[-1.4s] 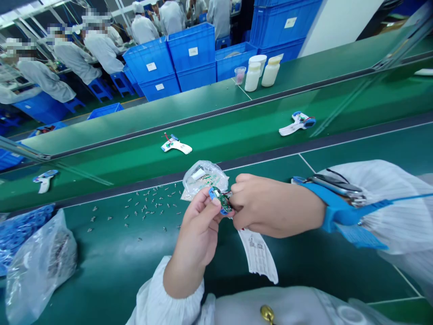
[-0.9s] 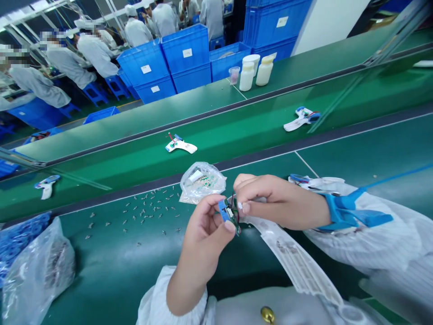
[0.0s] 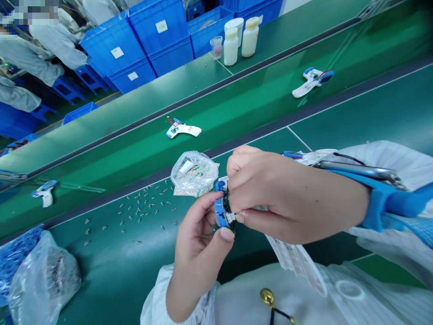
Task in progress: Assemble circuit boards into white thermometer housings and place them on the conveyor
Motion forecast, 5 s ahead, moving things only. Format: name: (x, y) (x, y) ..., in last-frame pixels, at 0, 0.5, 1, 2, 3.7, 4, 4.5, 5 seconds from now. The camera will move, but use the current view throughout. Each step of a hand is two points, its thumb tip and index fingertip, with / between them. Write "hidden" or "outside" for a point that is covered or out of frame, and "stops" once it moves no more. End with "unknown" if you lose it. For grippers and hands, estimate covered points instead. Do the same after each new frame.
white thermometer housing with wired circuit board: (277, 244) (273, 240) (264, 246) (226, 194) (193, 211) (203, 223) (211, 243) (208, 236)
white thermometer housing with wired circuit board: (183, 129) (183, 129) (183, 129) (183, 129) (241, 114) (256, 168) stops
left hand: (230, 224)/(222, 194) (231, 220)/(223, 190) (238, 232)/(220, 194) (225, 219)/(207, 195) (162, 219)/(160, 194) (168, 224)/(165, 196) (176, 240)/(174, 208) (179, 235)/(176, 206)
right hand: (236, 205)/(265, 220) (230, 206)/(267, 213) (230, 215)/(263, 227) (229, 210)/(237, 231) (251, 120)/(254, 125) (265, 185)/(248, 188) unknown

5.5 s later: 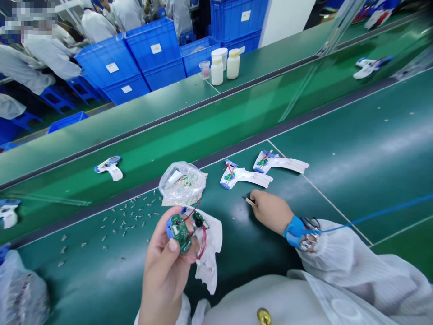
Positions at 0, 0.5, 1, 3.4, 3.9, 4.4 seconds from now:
white thermometer housing with wired circuit board: (203, 242) (223, 264) (231, 267) hidden hidden (222, 232)
cream-handled metal pick tool: (251, 202) (274, 251) (288, 162) hidden hidden hidden
left hand: (181, 234)/(180, 209) (169, 239)/(194, 216) (168, 240)/(198, 216) unknown
right hand: (257, 202)/(253, 205) (249, 232)/(252, 268) unknown

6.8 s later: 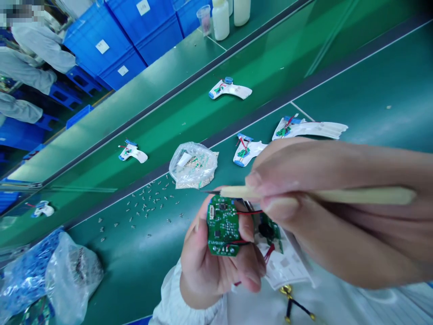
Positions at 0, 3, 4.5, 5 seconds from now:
white thermometer housing with wired circuit board: hidden hidden outside (357, 82)
cream-handled metal pick tool: (311, 194) (285, 201) hidden hidden

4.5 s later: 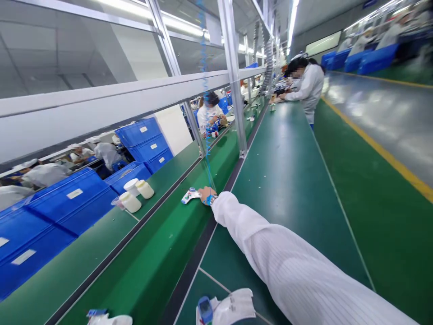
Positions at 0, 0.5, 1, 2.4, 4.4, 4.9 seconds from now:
white thermometer housing with wired circuit board: (191, 195) (238, 249) (246, 281) stops
white thermometer housing with wired circuit board: (108, 319) (108, 319) (108, 319) (108, 319) (108, 319) (198, 205)
right hand: (198, 199)/(199, 195) (256, 257)/(249, 243) unknown

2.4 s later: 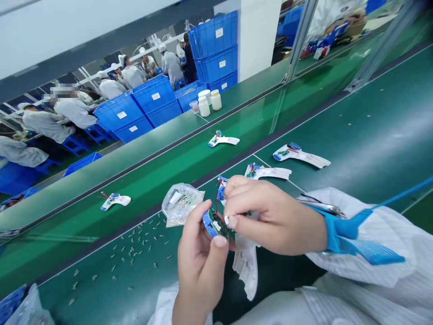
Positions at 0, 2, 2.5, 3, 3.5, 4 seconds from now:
white thermometer housing with wired circuit board: (240, 244) (241, 205) (293, 94) stops
white thermometer housing with wired circuit board: (223, 139) (223, 139) (252, 118) (230, 138) (211, 207) (167, 253)
left hand: (219, 231)/(212, 203) (231, 229)/(205, 199) unknown
right hand: (229, 215)/(245, 241) (230, 189)/(235, 198) (259, 115)/(261, 114) (240, 145)/(238, 143) (248, 218)/(227, 231) (187, 247)/(187, 252)

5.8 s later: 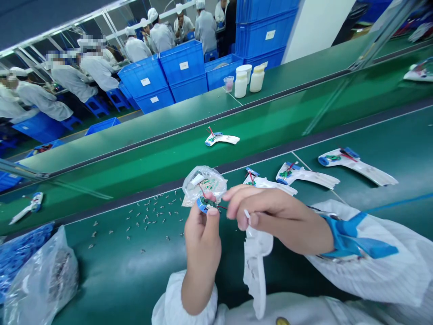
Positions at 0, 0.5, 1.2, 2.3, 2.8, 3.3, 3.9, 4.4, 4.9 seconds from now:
white thermometer housing with wired circuit board: (254, 246) (265, 240) (274, 245) (273, 239) (322, 86) (348, 81) stops
white thermometer housing with wired circuit board: (222, 138) (222, 138) (222, 138) (222, 138) (222, 138) (271, 99) (272, 197) (258, 221) (233, 240)
left hand: (213, 201)/(214, 196) (228, 232)/(221, 199) (227, 236)/(226, 204) (246, 230)/(232, 203) (253, 224)/(241, 198) unknown
right hand: (241, 216)/(245, 238) (235, 214)/(268, 228) (245, 221)/(280, 226) (252, 222)/(280, 229) (305, 102)/(308, 101) (257, 129)/(256, 131) (310, 246)/(279, 252) (272, 244)/(250, 243) (230, 229)/(239, 240)

